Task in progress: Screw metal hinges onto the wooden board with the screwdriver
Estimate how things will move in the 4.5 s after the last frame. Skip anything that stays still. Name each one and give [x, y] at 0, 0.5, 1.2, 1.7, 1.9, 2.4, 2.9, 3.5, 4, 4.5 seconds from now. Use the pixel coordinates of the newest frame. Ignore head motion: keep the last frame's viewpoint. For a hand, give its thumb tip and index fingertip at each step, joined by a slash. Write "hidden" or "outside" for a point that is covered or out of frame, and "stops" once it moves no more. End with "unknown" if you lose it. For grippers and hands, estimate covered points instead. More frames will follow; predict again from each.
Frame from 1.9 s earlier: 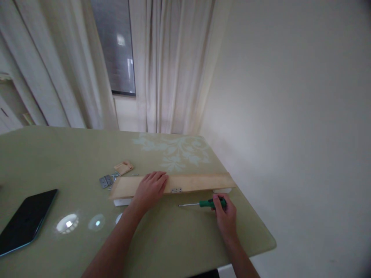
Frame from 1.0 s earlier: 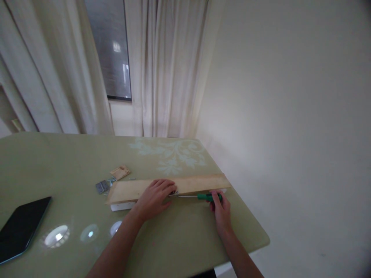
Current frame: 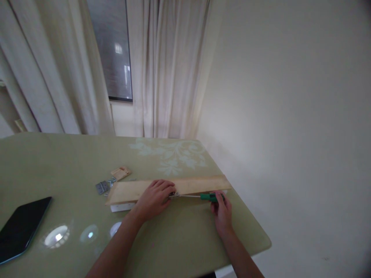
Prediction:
green-handled screwdriver: [203, 197] [205, 196] [182, 171] [182, 170] [183, 171] [184, 170] [183, 173] [198, 184] [200, 182] [201, 181]
left hand: [167, 199]/[176, 192] [174, 198]/[176, 194] [175, 196]/[178, 192] [176, 194]/[177, 192] [176, 194]/[176, 192] [175, 195]/[175, 193] stops
right hand: [216, 191]/[213, 195] [220, 189]/[220, 190] [176, 160]/[178, 162] [175, 169]/[182, 170] [176, 170]/[180, 171] [176, 163]/[182, 168] [178, 171]/[180, 170] [198, 163]/[200, 170] [208, 164]/[207, 172] [211, 164]/[208, 172]

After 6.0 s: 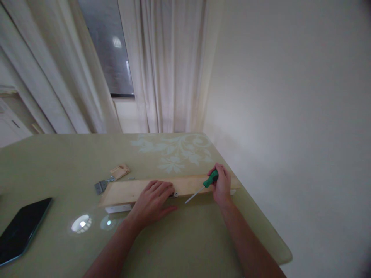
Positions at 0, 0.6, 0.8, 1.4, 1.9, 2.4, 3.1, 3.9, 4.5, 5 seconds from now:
green-handled screwdriver: [206, 184] [206, 183] [207, 184] [206, 182] [212, 158] [167, 199] [186, 168] [168, 168] [169, 168] [167, 171]
left hand: [175, 202]/[174, 191] [170, 198]/[177, 192] [168, 194]/[175, 189] [176, 202]/[176, 195] [175, 198]/[176, 196] [180, 206]/[183, 195] [173, 197]/[170, 178] [174, 196]/[166, 186] stops
right hand: [216, 163]/[213, 170] [216, 163]/[214, 170] [216, 163]/[214, 171] [217, 162]/[214, 170] [214, 161]/[216, 165] [175, 208]/[170, 195] [180, 157]/[184, 157] [159, 162]/[162, 162] [162, 162]/[164, 162] [156, 167]/[164, 166]

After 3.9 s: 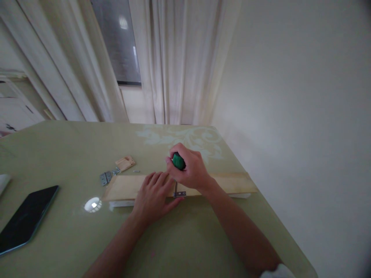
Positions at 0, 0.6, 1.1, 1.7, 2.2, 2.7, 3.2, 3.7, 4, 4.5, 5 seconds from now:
green-handled screwdriver: [177, 168] [178, 168] [177, 172] [175, 172] [174, 181] [181, 176] [180, 179] [180, 181] [181, 179] [185, 177] [185, 179]
right hand: [168, 160]/[171, 160] [171, 160]/[173, 160] [164, 166]/[173, 165] [163, 171]/[170, 170] [166, 186]/[163, 177] [172, 175]/[176, 172] [176, 171]/[173, 167] [174, 178]/[173, 168] [173, 175]/[173, 169] [176, 173]/[185, 168] [178, 164]/[188, 164]

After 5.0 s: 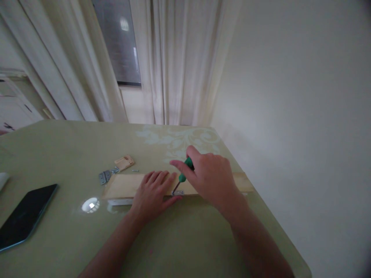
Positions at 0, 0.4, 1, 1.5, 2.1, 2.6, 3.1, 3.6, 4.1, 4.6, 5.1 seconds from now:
green-handled screwdriver: [183, 178] [183, 175] [175, 178] [173, 178] [179, 172] [180, 175] [181, 177] [179, 178] [169, 175] [170, 170] [174, 171]
left hand: [179, 195]/[175, 178] [179, 195]/[176, 179] [179, 195]/[173, 182] [177, 195]/[172, 183] [177, 193]/[174, 180] [178, 195]/[173, 180] [178, 195]/[173, 181] [176, 187]/[182, 186] [175, 188]/[177, 190] [175, 186]/[175, 188] [175, 187]/[175, 187]
right hand: [176, 163]/[186, 163] [179, 159]/[187, 161] [169, 172]/[169, 168] [168, 180]/[166, 171] [169, 170]/[174, 164] [170, 164]/[179, 160] [172, 165]/[181, 161] [172, 169]/[176, 167] [166, 180]/[160, 166] [164, 176]/[158, 156] [162, 179]/[160, 155]

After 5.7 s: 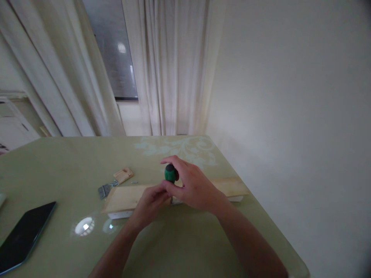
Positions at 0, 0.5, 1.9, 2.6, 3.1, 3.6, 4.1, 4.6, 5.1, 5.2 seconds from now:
green-handled screwdriver: [170, 177] [173, 178] [175, 178] [175, 175] [172, 175] [171, 175] [174, 174] [173, 172] [177, 176] [179, 174]
right hand: [165, 183]/[160, 166] [162, 185]/[162, 164] [163, 183]/[163, 163] [166, 181]/[165, 162] [166, 182]/[163, 164] [165, 182]/[164, 162] [165, 181]/[164, 160] [168, 179]/[166, 160] [174, 178]/[164, 162] [178, 180]/[166, 160]

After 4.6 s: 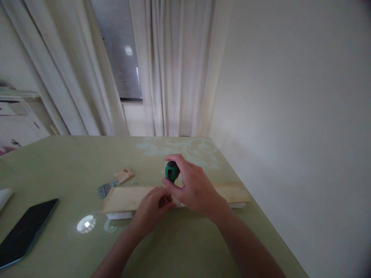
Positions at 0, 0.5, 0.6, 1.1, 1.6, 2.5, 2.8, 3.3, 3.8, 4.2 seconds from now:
green-handled screwdriver: [171, 175] [175, 178] [177, 176] [179, 165] [172, 167] [186, 188] [183, 185] [183, 185] [186, 183] [182, 186]
left hand: [172, 201]/[171, 201] [171, 201]/[172, 202] [171, 200]/[171, 201] [154, 180]/[157, 175] [109, 176]/[111, 178] [182, 206]/[179, 203] stops
right hand: [165, 181]/[164, 161] [171, 181]/[162, 164] [175, 183]/[164, 161] [186, 170]/[189, 152] [180, 173]/[181, 158] [182, 176]/[182, 166] [178, 173]/[178, 166] [179, 173]/[178, 166] [182, 172]/[182, 166] [177, 176]/[176, 170]

